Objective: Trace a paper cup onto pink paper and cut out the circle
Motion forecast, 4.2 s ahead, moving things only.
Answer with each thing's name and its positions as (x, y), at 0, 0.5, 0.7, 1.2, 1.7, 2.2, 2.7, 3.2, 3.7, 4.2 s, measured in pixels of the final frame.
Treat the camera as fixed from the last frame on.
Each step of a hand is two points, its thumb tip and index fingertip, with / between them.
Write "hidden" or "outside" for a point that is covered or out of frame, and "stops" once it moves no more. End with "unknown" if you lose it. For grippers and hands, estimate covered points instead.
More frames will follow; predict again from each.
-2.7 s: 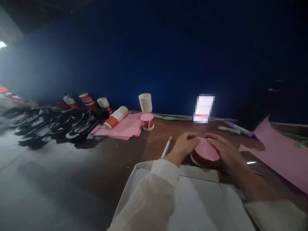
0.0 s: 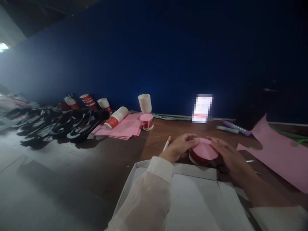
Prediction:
left hand: (202, 140)/(198, 136) (204, 144)/(198, 138) (209, 151)/(200, 137) (207, 152)/(199, 137) (208, 153)/(201, 139) (205, 148)/(199, 136) (201, 140)/(204, 138) stops

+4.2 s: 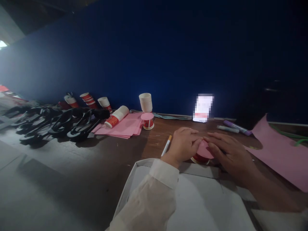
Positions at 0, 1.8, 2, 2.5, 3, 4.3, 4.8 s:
red paper cup with pink circle top: (203, 153) (195, 134) (194, 133) (194, 134) (195, 135) (200, 137) (199, 137)
left hand: (201, 139)/(203, 139) (191, 143)/(189, 129) (187, 141)/(186, 125) (191, 142)/(188, 125) (196, 143)/(189, 127) (196, 145)/(194, 134) (197, 151)/(192, 135)

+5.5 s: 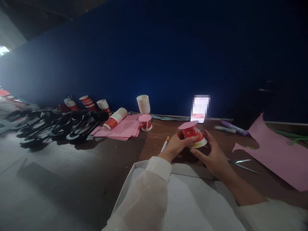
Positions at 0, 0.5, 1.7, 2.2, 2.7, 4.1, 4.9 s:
red paper cup with pink circle top: (193, 134) (198, 133) (207, 131) (214, 131) (203, 131) (192, 132) (197, 134)
left hand: (199, 137)/(194, 131) (186, 128)/(194, 134) (205, 143)/(198, 132) (194, 131)/(195, 138) (196, 137)/(198, 138) (191, 132)/(195, 135) (200, 136)/(201, 132)
right hand: (190, 148)/(203, 130) (198, 139)/(195, 136) (203, 138)/(200, 137) (211, 135)/(204, 132) (202, 138)/(200, 132) (195, 143)/(215, 124) (201, 142)/(204, 125)

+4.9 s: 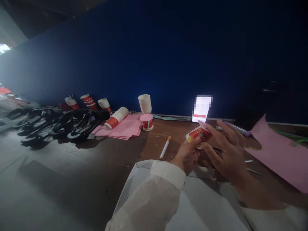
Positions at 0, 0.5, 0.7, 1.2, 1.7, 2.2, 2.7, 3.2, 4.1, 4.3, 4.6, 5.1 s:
red paper cup with pink circle top: (200, 134) (200, 134) (201, 134) (201, 134) (202, 135) (205, 136) (206, 137) (206, 139) (205, 138) (205, 138) (203, 137) (197, 135)
left hand: (202, 136)/(203, 132) (207, 137)/(206, 132) (210, 138)/(208, 134) (209, 139)/(208, 135) (211, 140)/(208, 137) (199, 134)/(200, 134) (199, 135)/(200, 135) (199, 136)/(199, 136) (197, 136)/(198, 135) (196, 136)/(197, 135) (192, 134)/(198, 134) (187, 132)/(194, 132)
right hand: (203, 142)/(207, 125) (205, 141)/(209, 123) (206, 140)/(209, 124) (206, 140)/(210, 125) (206, 140)/(209, 126) (206, 142)/(223, 122) (205, 142)/(211, 127) (204, 142)/(209, 128) (205, 142)/(213, 127) (204, 142)/(210, 128) (203, 144)/(216, 125) (197, 146)/(210, 125)

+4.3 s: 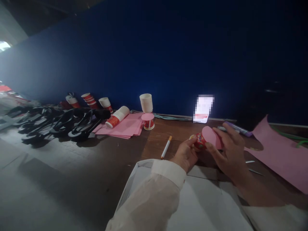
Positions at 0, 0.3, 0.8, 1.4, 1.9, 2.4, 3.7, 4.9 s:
red paper cup with pink circle top: (206, 138) (205, 137) (198, 135) (202, 136) (206, 137) (198, 137) (168, 122) (162, 116)
left hand: (197, 136)/(199, 135) (194, 134)/(199, 134) (188, 132)/(195, 132) (189, 134)/(194, 134) (195, 135)/(197, 136) (206, 144)/(195, 133) (170, 128)/(160, 125) (171, 127)/(170, 124)
right hand: (206, 142)/(212, 128) (205, 144)/(218, 125) (198, 147)/(212, 125) (195, 142)/(197, 132) (197, 140)/(203, 135) (196, 146)/(196, 138) (193, 148)/(192, 139) (192, 149)/(192, 140)

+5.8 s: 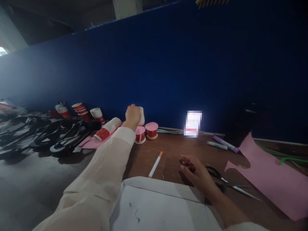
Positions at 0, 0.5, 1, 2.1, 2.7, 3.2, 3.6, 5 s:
red patterned paper cup with white rim: hidden hidden hidden (176, 139) (177, 139) (188, 145) (198, 150) hidden
left hand: (136, 109)/(138, 110) (135, 119)/(137, 116) (137, 110)/(138, 110) (179, 150)/(176, 147) (181, 148)/(175, 149) (191, 155)/(185, 153) (200, 164)/(195, 159) unknown
right hand: (183, 164)/(180, 157) (182, 164)/(180, 158) (182, 164)/(179, 159) (183, 162)/(180, 159) (211, 151)/(208, 150) (196, 157)/(197, 150) (196, 154)/(199, 148) unknown

